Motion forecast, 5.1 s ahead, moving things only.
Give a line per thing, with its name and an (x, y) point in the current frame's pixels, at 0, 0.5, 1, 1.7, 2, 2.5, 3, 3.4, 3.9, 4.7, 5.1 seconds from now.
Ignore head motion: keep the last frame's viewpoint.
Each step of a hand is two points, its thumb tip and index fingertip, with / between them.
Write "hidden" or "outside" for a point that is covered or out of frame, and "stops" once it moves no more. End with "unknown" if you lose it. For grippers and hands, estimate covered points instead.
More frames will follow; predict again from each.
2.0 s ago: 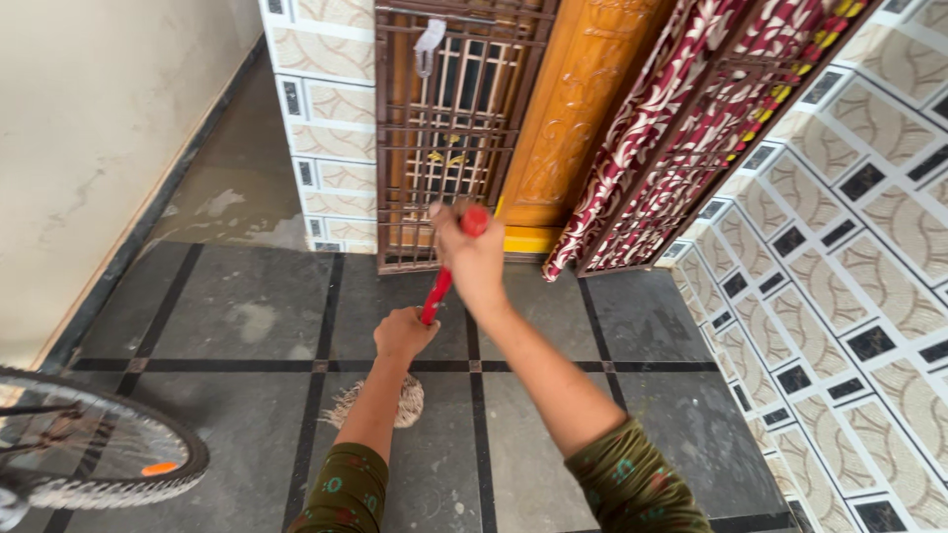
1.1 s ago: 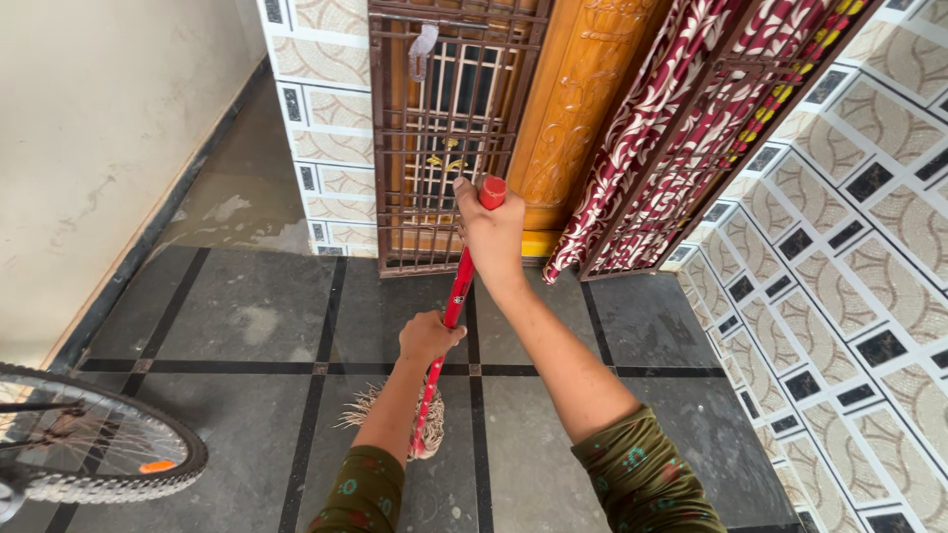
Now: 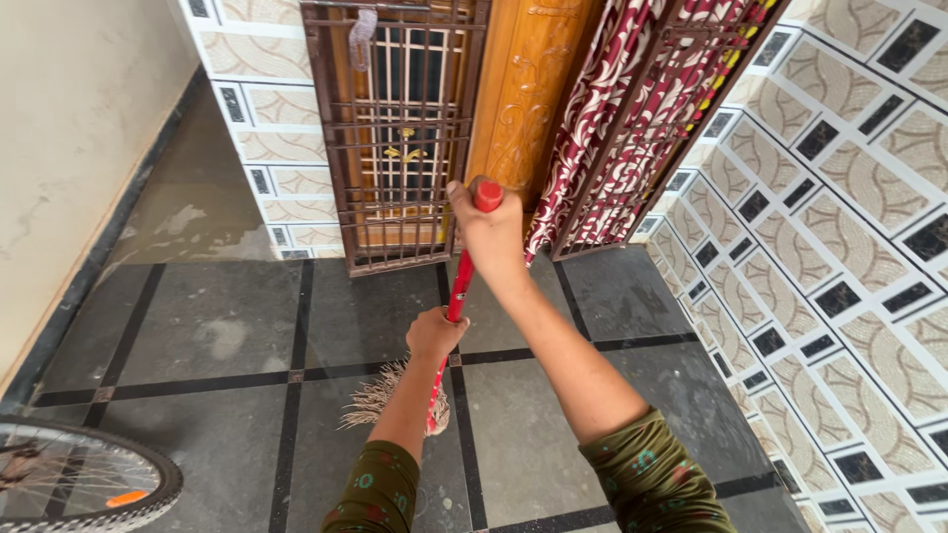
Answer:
red-handled string mop: (453, 312) (453, 329) (482, 339) (473, 342) (469, 345) (474, 343) (497, 339) (500, 345) (540, 338) (544, 333) (537, 330)
left hand: (466, 321)/(454, 318) (468, 330)/(457, 328) (496, 346)/(483, 342) (491, 346)/(478, 344) (487, 347)/(476, 345) (489, 345)/(477, 342) (502, 341)/(489, 341) (504, 344)/(488, 338) (539, 340)/(522, 341) (533, 338)/(520, 335) (528, 336)/(517, 335)
right hand: (452, 182)/(467, 216) (445, 268)/(463, 295) (482, 219)/(504, 246) (464, 245)/(495, 262) (455, 247)/(487, 261) (465, 243)/(492, 258) (508, 234)/(534, 252) (502, 308)/(515, 323) (560, 260)/(582, 279) (578, 229)/(597, 247) (561, 226)/(580, 242)

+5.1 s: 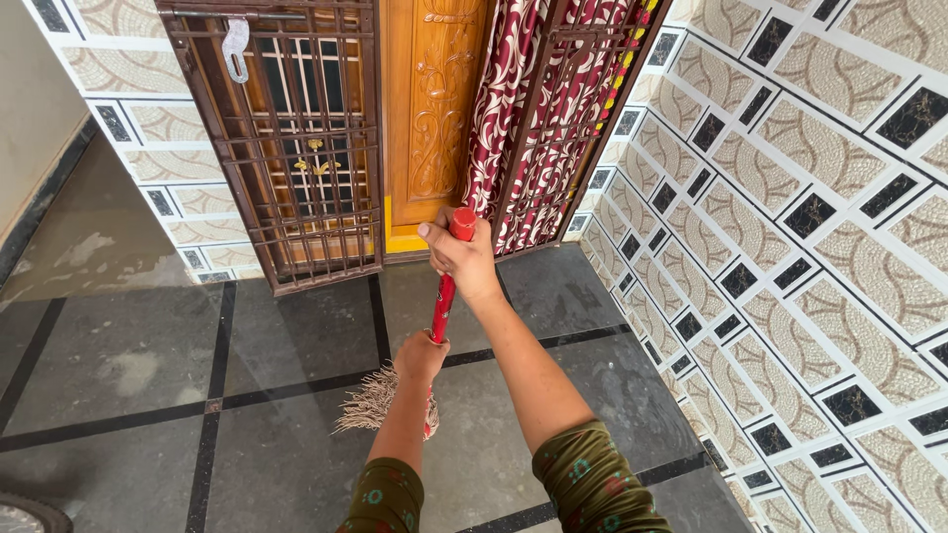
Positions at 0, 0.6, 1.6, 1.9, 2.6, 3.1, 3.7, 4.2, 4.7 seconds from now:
red-handled string mop: (437, 335) (434, 331) (461, 330) (464, 338) (476, 343) (482, 345) (494, 329) (519, 313) (555, 308)
left hand: (446, 342)/(436, 342) (445, 338)/(437, 337) (460, 338)/(448, 337) (462, 340)/(446, 345) (483, 339)/(462, 350) (490, 333)/(470, 348) (489, 327)/(472, 328) (509, 317)/(489, 318) (544, 319)/(523, 321)
right hand: (422, 227)/(445, 242) (413, 218)/(436, 231) (474, 211)/(495, 220) (479, 225)/(501, 235) (486, 243)/(509, 258) (487, 232)/(510, 257) (506, 231)/(526, 253) (555, 258)/(567, 276) (577, 190)/(589, 206)

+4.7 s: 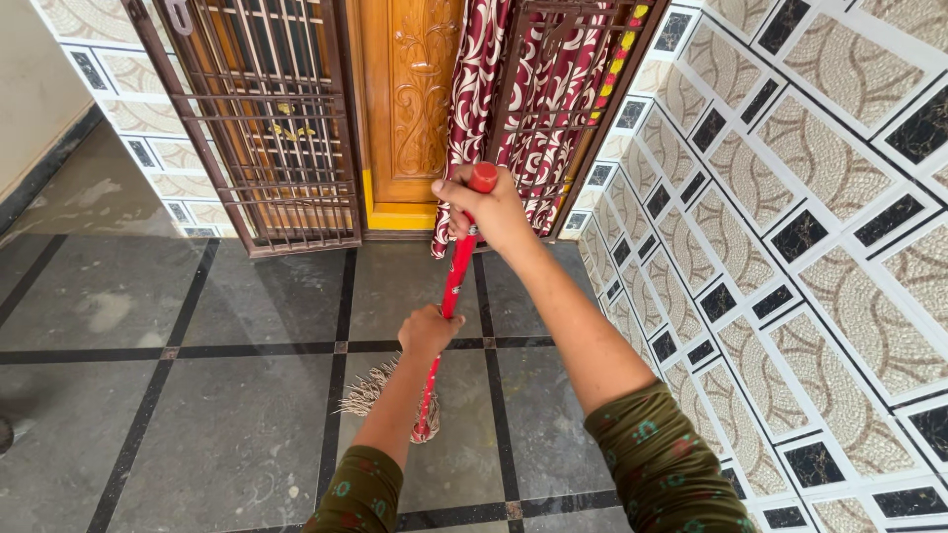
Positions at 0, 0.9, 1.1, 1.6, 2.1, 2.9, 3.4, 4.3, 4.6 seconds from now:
red-handled string mop: (447, 311) (478, 303) (488, 308) (503, 322) (511, 305) (543, 319) (542, 307) (541, 306) (531, 315)
left hand: (462, 320)/(446, 319) (485, 308)/(467, 310) (496, 309)/(480, 317) (514, 334)/(493, 345) (512, 313)/(499, 310) (545, 336)/(525, 334) (537, 321)/(522, 315) (534, 321)/(521, 315) (525, 326)/(518, 327)
right hand: (438, 186)/(455, 204) (487, 245)/(501, 265) (491, 236)/(505, 255) (504, 191)/(521, 215) (531, 223)/(542, 250) (566, 187)/(571, 208) (564, 236)/(574, 260) (584, 192)/(605, 212) (561, 212)/(584, 223)

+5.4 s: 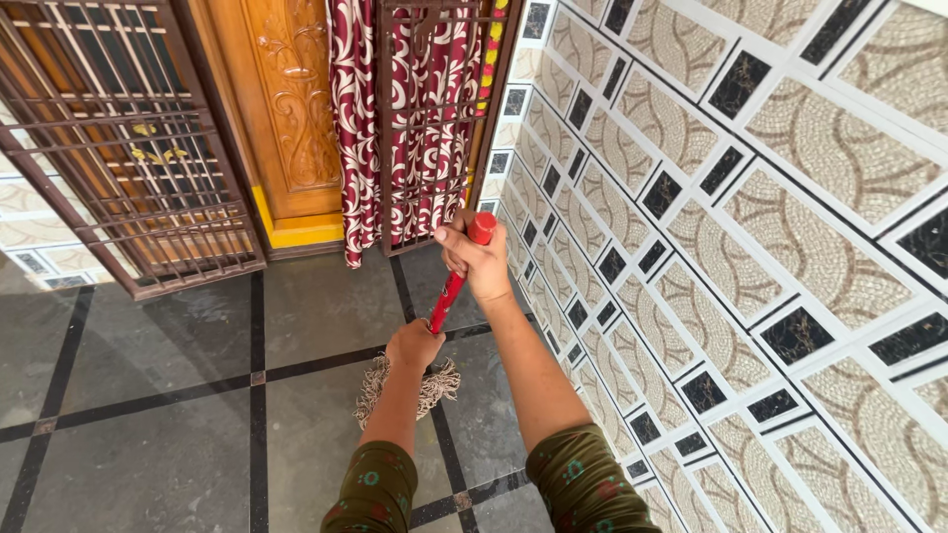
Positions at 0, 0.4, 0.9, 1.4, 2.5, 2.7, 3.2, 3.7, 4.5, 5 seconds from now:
red-handled string mop: (434, 326) (439, 333) (449, 335) (454, 327) (455, 322) (461, 322) (434, 332) (457, 323) (409, 331) (381, 336)
left hand: (443, 336)/(431, 330) (447, 340)/(435, 337) (457, 342)/(448, 338) (460, 336)/(447, 330) (456, 333)/(443, 331) (461, 335)/(445, 336) (439, 333)/(425, 333) (454, 333)/(443, 328) (411, 342)/(401, 336) (388, 343)/(379, 337)
right hand: (440, 229)/(464, 245) (447, 248)/(471, 264) (473, 253)/(489, 272) (481, 236)/(500, 254) (457, 215)/(473, 231) (459, 200)/(475, 215) (429, 294)/(450, 307) (473, 206)/(494, 221) (417, 249)/(431, 266) (383, 245)/(403, 261)

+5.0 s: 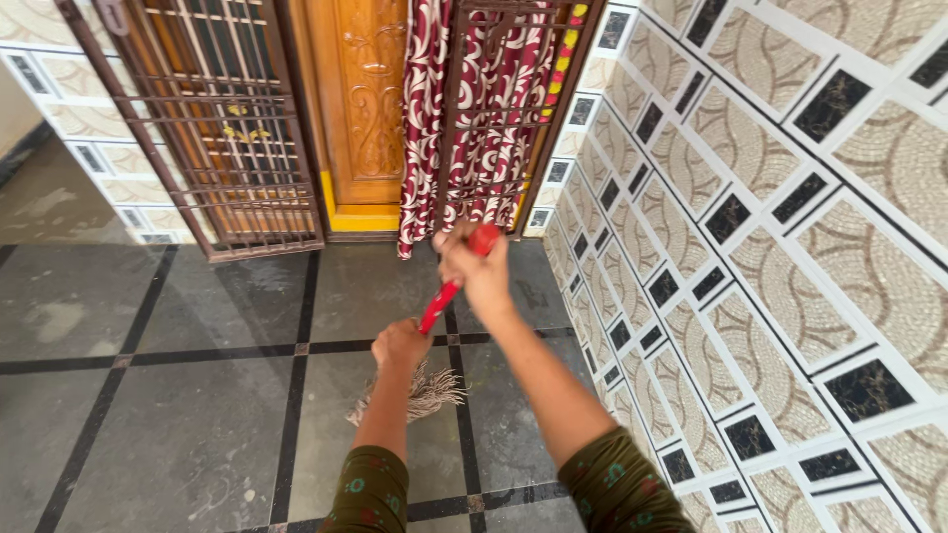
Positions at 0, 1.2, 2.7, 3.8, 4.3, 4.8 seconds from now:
red-handled string mop: (425, 324) (326, 328) (343, 390) (436, 403) (410, 397) (392, 404)
left hand: (429, 333)/(422, 327) (357, 336)/(348, 330) (362, 386)/(347, 381) (461, 394)/(439, 390) (428, 391)/(417, 381) (418, 395)/(405, 389)
right hand: (440, 237)/(457, 254) (280, 251)/(307, 265) (368, 275)/(395, 292) (421, 392)/(459, 401) (366, 379)/(394, 389) (326, 407)/(369, 412)

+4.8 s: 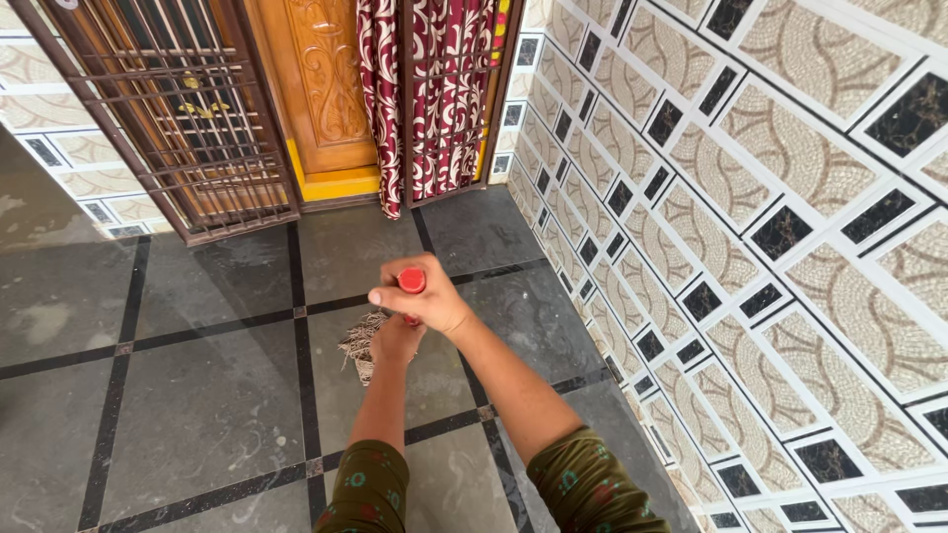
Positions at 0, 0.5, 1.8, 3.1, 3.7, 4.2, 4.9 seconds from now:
red-handled string mop: (412, 318) (436, 343) (462, 345) (452, 358) (416, 353) (361, 354) (315, 348)
left hand: (426, 323)/(412, 322) (447, 341)/(432, 339) (467, 348)/(456, 354) (464, 355)/(453, 354) (427, 358)/(415, 353) (378, 353)/(366, 348) (346, 344)/(335, 344)
right hand: (374, 296)/(407, 299) (426, 319)/(449, 337) (462, 226)/(488, 257) (434, 315)/(463, 344) (416, 268)/(436, 287) (348, 324)/(374, 337) (261, 255)/(295, 271)

